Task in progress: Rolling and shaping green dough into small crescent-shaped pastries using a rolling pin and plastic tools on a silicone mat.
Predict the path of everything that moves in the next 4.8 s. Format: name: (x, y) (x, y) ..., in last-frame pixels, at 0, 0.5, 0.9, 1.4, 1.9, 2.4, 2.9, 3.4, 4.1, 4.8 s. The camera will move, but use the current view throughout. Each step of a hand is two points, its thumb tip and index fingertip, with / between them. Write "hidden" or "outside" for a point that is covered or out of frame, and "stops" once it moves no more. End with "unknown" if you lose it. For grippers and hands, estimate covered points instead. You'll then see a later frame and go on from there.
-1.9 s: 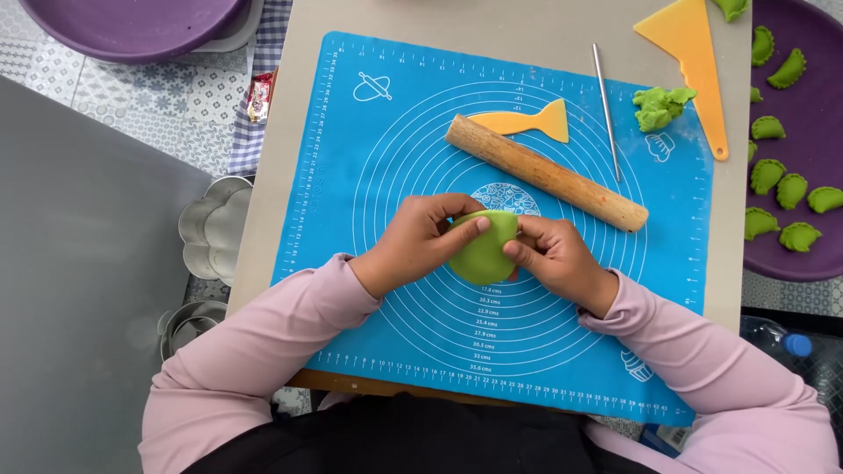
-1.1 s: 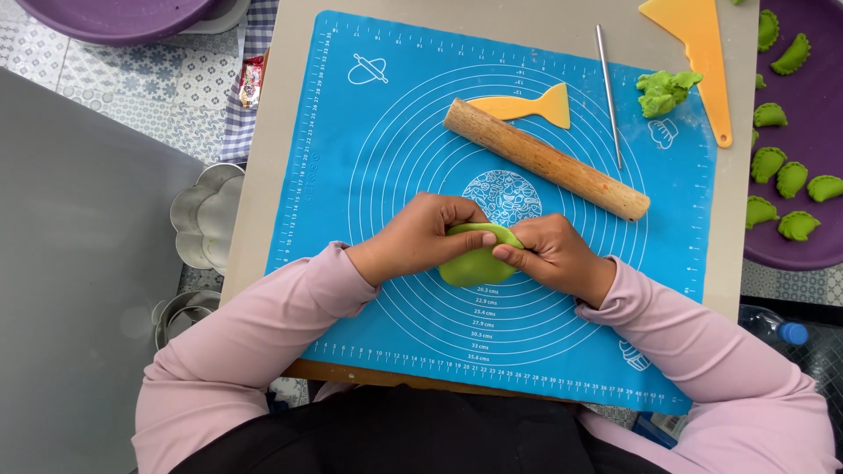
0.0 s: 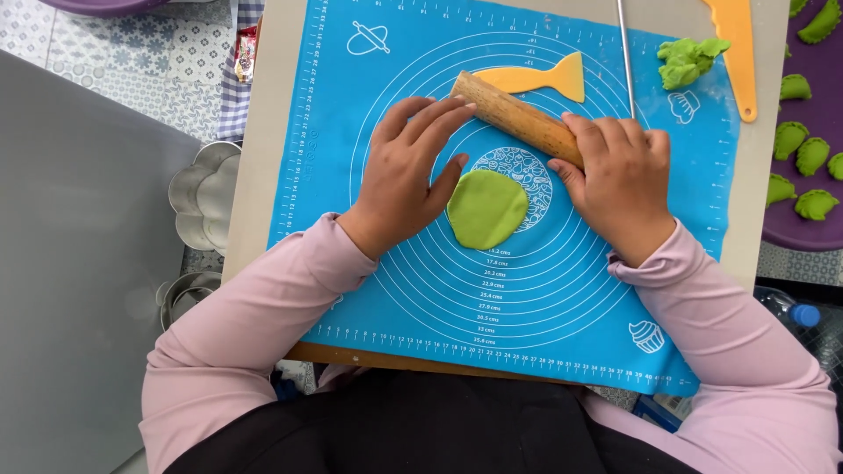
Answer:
wooden rolling pin: (553, 136) (518, 188) (515, 195) (554, 243) (528, 257) (509, 229) (516, 173) (514, 186) (515, 237) (521, 171)
left hand: (462, 150)/(474, 110) (499, 194)/(481, 112) (518, 223)/(476, 147) (536, 289)/(526, 213) (469, 262)/(502, 217) (497, 184)/(495, 106) (497, 70)/outside (499, 102)/(458, 20) (515, 231)/(481, 116) (529, 92)/outside
right hand: (552, 160)/(570, 120) (517, 189)/(507, 169) (535, 181)/(529, 126) (568, 257)/(578, 204) (559, 263)/(575, 226) (540, 212)/(552, 166) (575, 88)/(609, 63) (562, 125)/(593, 75) (536, 226)/(557, 162) (570, 85)/(610, 32)

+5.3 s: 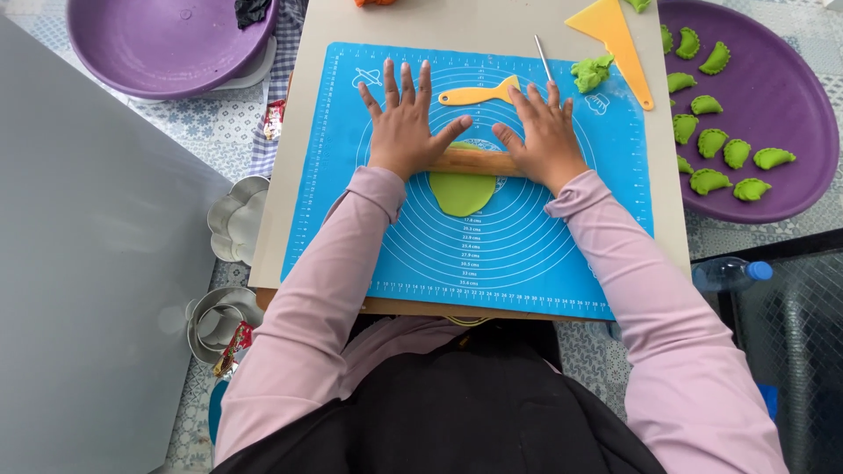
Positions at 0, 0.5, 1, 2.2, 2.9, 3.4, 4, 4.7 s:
flat green dough disc: (462, 183) (462, 183) (462, 183) (477, 183) (480, 177) (478, 181) (477, 181) (482, 172)
wooden rolling pin: (474, 162) (472, 177) (529, 80) (540, 75) (529, 68) (528, 76) stops
left hand: (469, 123)/(425, 62) (448, 143)/(425, 90) (430, 139)/(419, 103) (479, 156)/(491, 154) (470, 143)/(483, 146) (476, 158)/(483, 154) (477, 158)/(484, 154) (474, 151)/(490, 142)
right hand: (495, 125)/(512, 87) (478, 197)/(491, 164) (539, 126)/(543, 130) (548, 117)/(544, 121) (543, 119)/(540, 123) stops

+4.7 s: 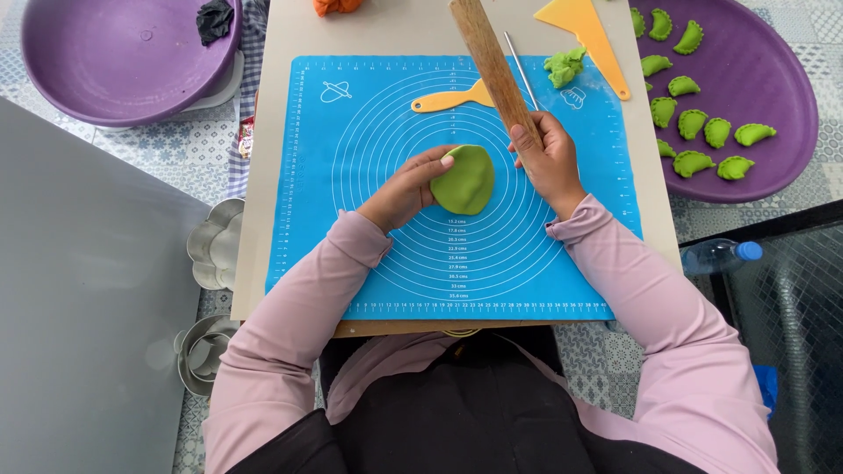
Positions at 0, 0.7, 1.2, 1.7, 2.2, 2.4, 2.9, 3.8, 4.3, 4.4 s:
flat green dough disc: (462, 180) (457, 169) (451, 168) (441, 169) stops
wooden rolling pin: (498, 76) (495, 77) (494, 80) (451, 162) (446, 169) (440, 158) (442, 146) (440, 163) (445, 175) (444, 180)
left hand: (453, 159)/(469, 147) (447, 160)/(456, 138) (475, 188)/(461, 139) (417, 125)/(401, 83) (431, 128)/(386, 85) (420, 98)/(376, 61) (408, 73)/(367, 46) (417, 116)/(377, 92) (425, 149)/(387, 117) (428, 161)/(389, 125)
right hand: (515, 124)/(514, 125) (515, 122)/(514, 124) (513, 123)/(512, 124) (470, 185)/(478, 151) (463, 170)/(472, 114) (460, 138)/(476, 83) (457, 111)/(479, 65) (457, 158)/(471, 103) (458, 181)/(472, 119) (460, 192)/(474, 123)

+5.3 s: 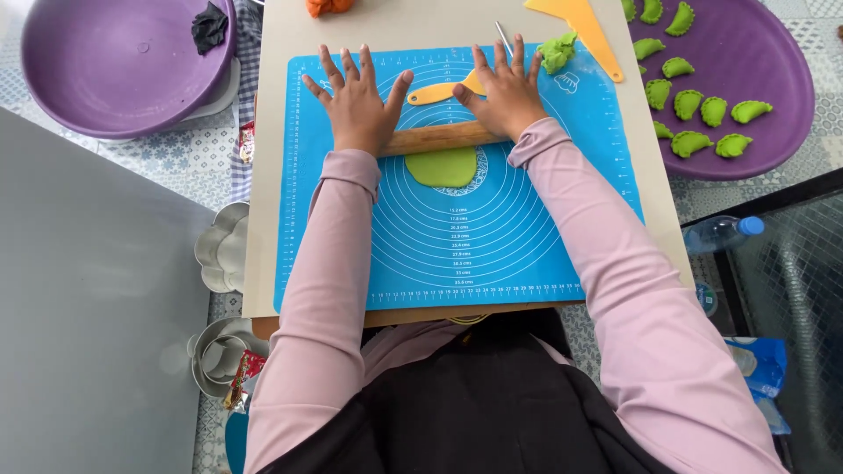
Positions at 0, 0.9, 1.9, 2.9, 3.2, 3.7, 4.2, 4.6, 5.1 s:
wooden rolling pin: (440, 137) (436, 131) (448, 168) (543, 53) (558, 69) (510, 86) (464, 159) (456, 177) (456, 168)
left hand: (410, 76)/(363, 44) (399, 63)/(355, 37) (439, 181)/(395, 123) (451, 132)/(443, 118) (456, 138)/(455, 133) (393, 127)/(347, 79) (433, 102)/(405, 66) (423, 151)/(406, 124) (434, 147)/(395, 100)
right hand: (454, 89)/(476, 45) (451, 73)/(472, 33) (464, 171)/(469, 109) (549, 130)/(540, 120) (561, 118)/(546, 115) (522, 137)/(527, 119) (476, 179)/(501, 110) (474, 230)/(486, 157) (479, 187)/(485, 129)

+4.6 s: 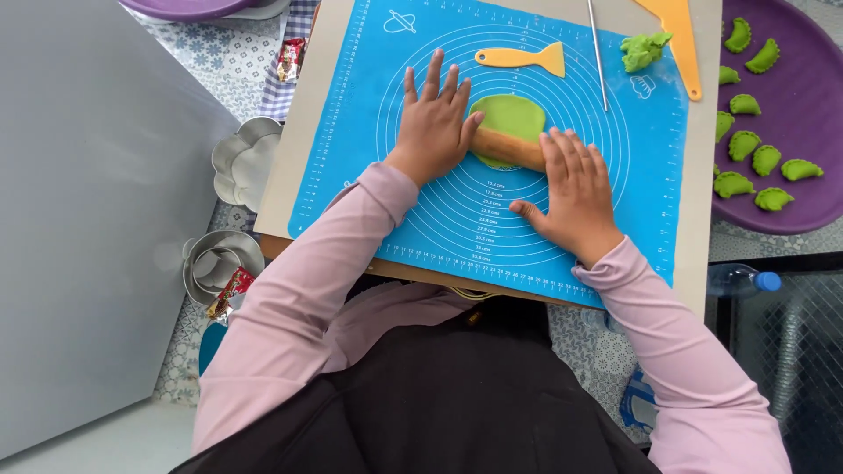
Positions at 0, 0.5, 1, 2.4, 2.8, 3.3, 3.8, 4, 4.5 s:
flat green dough disc: (507, 126) (507, 126) (513, 97) (505, 134) (505, 134) (506, 135) (516, 138) (518, 140) (529, 87)
wooden rolling pin: (507, 149) (510, 139) (513, 98) (532, 178) (544, 179) (544, 187) (554, 193) (559, 193) (615, 172)
left hand: (482, 113)/(471, 79) (496, 111)/(468, 51) (505, 32)/outside (469, 90)/(473, 87) (494, 125)/(491, 90) (507, 111)/(496, 98) (527, 107)/(520, 100) (537, 133)/(523, 105) (501, 63)/(522, 58)
right hand: (511, 207)/(544, 137) (530, 164)/(550, 108) (546, 56)/(568, 9) (553, 124)/(576, 122) (559, 123)/(581, 121) (554, 130)/(575, 127) (560, 129)/(578, 127) (563, 125)/(583, 123) (624, 99)/(636, 99)

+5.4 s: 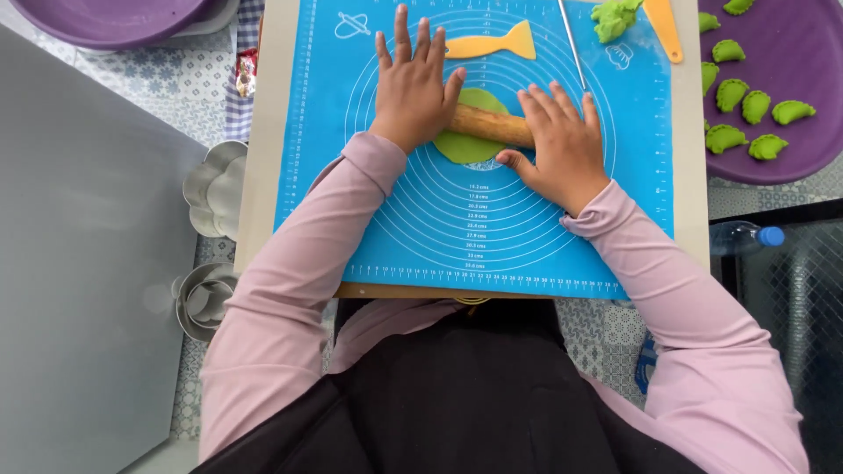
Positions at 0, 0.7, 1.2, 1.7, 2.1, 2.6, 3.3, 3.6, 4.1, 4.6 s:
wooden rolling pin: (490, 126) (479, 135) (473, 85) (481, 130) (486, 159) (475, 116) (484, 124) (484, 127) (479, 159) (479, 163)
left hand: (463, 69)/(442, 26) (457, 110)/(429, 56) (465, 16)/outside (484, 159)/(444, 62) (484, 217)/(453, 129) (492, 72)/(446, 11) (483, 132)/(461, 96) (478, 141)/(458, 116) (470, 149)/(470, 130) (432, 115)/(422, 78)
right hand: (494, 155)/(520, 92) (499, 169)/(513, 95) (493, 38)/outside (500, 156)/(520, 74) (496, 216)/(517, 140) (496, 81)/(519, 31) (490, 131)/(507, 68) (501, 133)/(521, 64) (495, 181)/(494, 137) (479, 199)/(474, 139)

